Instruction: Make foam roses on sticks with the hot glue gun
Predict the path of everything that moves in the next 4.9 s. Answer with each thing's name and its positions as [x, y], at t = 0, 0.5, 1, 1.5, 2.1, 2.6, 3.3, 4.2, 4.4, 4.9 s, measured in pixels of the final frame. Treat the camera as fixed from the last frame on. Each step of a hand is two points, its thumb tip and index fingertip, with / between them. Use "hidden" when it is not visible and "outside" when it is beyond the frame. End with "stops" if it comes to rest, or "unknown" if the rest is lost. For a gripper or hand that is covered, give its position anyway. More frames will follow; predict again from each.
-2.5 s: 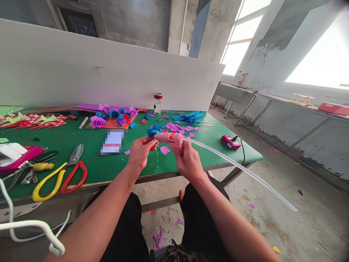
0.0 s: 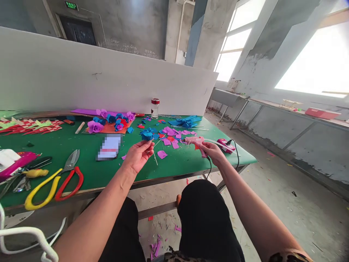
pink hot glue gun: [196, 142] [196, 149] stops
blue foam rose on a stick: [147, 135] [147, 135] [145, 135] [149, 137] [145, 135] [151, 135] [156, 134] [153, 137] stops
right hand: [198, 143]/[199, 148] [200, 147]/[201, 149] [158, 142]/[154, 138] [158, 143]/[153, 139] [159, 144]/[153, 140] [155, 143]/[152, 142] [160, 139]/[159, 144] [157, 142]/[157, 146] stops

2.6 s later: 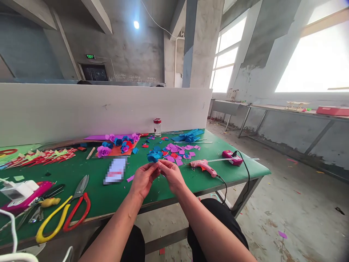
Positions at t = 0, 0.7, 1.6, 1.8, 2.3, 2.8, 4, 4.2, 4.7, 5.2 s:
blue foam rose on a stick: [154, 156] [159, 154] [156, 158] [156, 158] [155, 158] [155, 158] [163, 153] [160, 154] [154, 156] [156, 155]
left hand: [159, 164]/[158, 163] [159, 164]/[157, 163] [156, 164]/[156, 162] [156, 165]/[155, 162] [157, 164]/[155, 162] [157, 163]/[155, 160] [148, 159]/[147, 168] [153, 163]/[152, 158] [157, 163]/[157, 163] [156, 163]/[158, 162]
right hand: [157, 163]/[156, 162] [162, 159]/[162, 163] [159, 162]/[160, 166] [159, 162]/[160, 166] [157, 163]/[160, 166] [158, 164]/[160, 167] [163, 161]/[164, 162] [162, 162]/[164, 162] [156, 165]/[158, 166] [157, 164]/[158, 166]

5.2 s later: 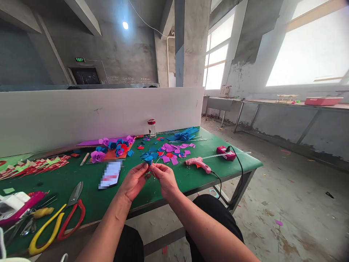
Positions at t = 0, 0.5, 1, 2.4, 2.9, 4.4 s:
blue foam rose on a stick: [149, 157] [146, 160] [137, 164] [146, 159] [148, 161] [146, 158]
left hand: [149, 165]/[151, 164] [148, 166]/[149, 166] [140, 171]/[141, 167] [148, 166]/[146, 162] [150, 168]/[147, 162] [146, 168]/[144, 165]
right hand: [150, 166]/[151, 168] [148, 169]/[149, 171] [156, 164]/[155, 170] [152, 163]/[157, 165] [157, 164]/[160, 167] [150, 169]/[150, 174]

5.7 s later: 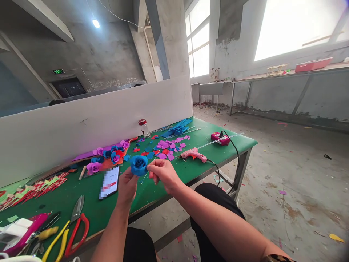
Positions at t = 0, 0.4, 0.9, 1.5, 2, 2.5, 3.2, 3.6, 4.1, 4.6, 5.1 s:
pink hot glue gun: [194, 154] [194, 154] [194, 154] [194, 154] [194, 154] [194, 154] [193, 154] [181, 155] [174, 160] [167, 167] [167, 168]
blue foam rose on a stick: [139, 164] [124, 162] [128, 162] [130, 160] [139, 163] [125, 161] [147, 162] stops
purple foam petal: hidden [160, 173] [160, 173] [150, 170] [150, 178] [141, 169] [156, 175] stops
left hand: [145, 172]/[143, 168] [132, 166]/[131, 164] [134, 169]/[136, 167] [134, 168]/[137, 169] [149, 172]/[148, 173] [138, 167]/[138, 167] [156, 170]/[152, 172] [157, 169]/[151, 172] [157, 171]/[151, 173] stops
right hand: [147, 169]/[150, 173] [163, 158]/[161, 161] [161, 169]/[158, 170] [151, 167]/[153, 164] [151, 172]/[151, 168] [171, 156]/[173, 158] [196, 154]/[202, 157] [185, 159]/[188, 159] [176, 167]/[178, 163] [171, 174]/[171, 169] [171, 175]/[172, 171]

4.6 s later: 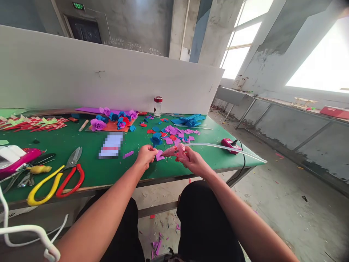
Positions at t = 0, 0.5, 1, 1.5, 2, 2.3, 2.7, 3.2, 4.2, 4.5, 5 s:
pink hot glue gun: [176, 151] [175, 151] [177, 151] [179, 150] [181, 150] [193, 147] [192, 147] [195, 148] stops
blue foam rose on a stick: [156, 139] [157, 139] [156, 138] [156, 139] [156, 139] [156, 138] [153, 132] [151, 131] [162, 130] [164, 132] [165, 134]
purple foam petal: [160, 155] [160, 155] [160, 154] [160, 154] [161, 154] [161, 151] [160, 148] [161, 142] [168, 135] stops
left hand: [161, 152]/[154, 151] [162, 152]/[155, 151] [162, 152]/[154, 150] [162, 152]/[155, 150] [163, 151]/[154, 150] [164, 148]/[156, 148] [160, 143]/[155, 145] [155, 139]/[153, 143] [163, 140]/[158, 140] [164, 141]/[159, 141] [166, 142]/[160, 142]
right hand: [179, 159]/[179, 154] [178, 159]/[179, 156] [181, 159]/[181, 156] [182, 159]/[182, 154] [184, 158]/[183, 152] [193, 152]/[196, 156] [189, 145]/[193, 146] [166, 143]/[167, 145] [169, 138]/[170, 140] stops

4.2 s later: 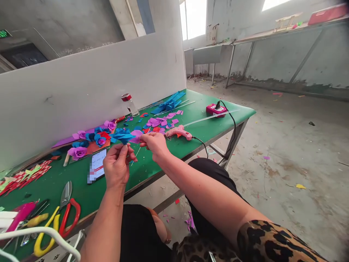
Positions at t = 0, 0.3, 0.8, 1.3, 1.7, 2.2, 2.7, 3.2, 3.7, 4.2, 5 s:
blue foam rose on a stick: [123, 136] [128, 136] [132, 137] [133, 136] [133, 136] [133, 136] [118, 146] [115, 147] [108, 149] [116, 149] [121, 140]
purple foam petal: [136, 136] [138, 137] [139, 136] [141, 136] [141, 135] [141, 135] [124, 135] [119, 136] [113, 139] [119, 139] [128, 136]
left hand: [129, 146]/[126, 148] [132, 146]/[129, 147] [135, 146]/[132, 147] [136, 146]/[133, 147] [137, 146]/[133, 148] [136, 147]/[133, 147] [128, 149]/[126, 145] [124, 151]/[125, 151] unknown
right hand: [140, 139]/[140, 141] [140, 138]/[140, 140] [141, 135]/[141, 139] [141, 135]/[142, 139] [140, 137]/[140, 139] [139, 137]/[140, 140] [135, 144]/[129, 143] [116, 144]/[117, 147] [115, 143]/[116, 148] [117, 144]/[116, 147] [130, 146]/[127, 145]

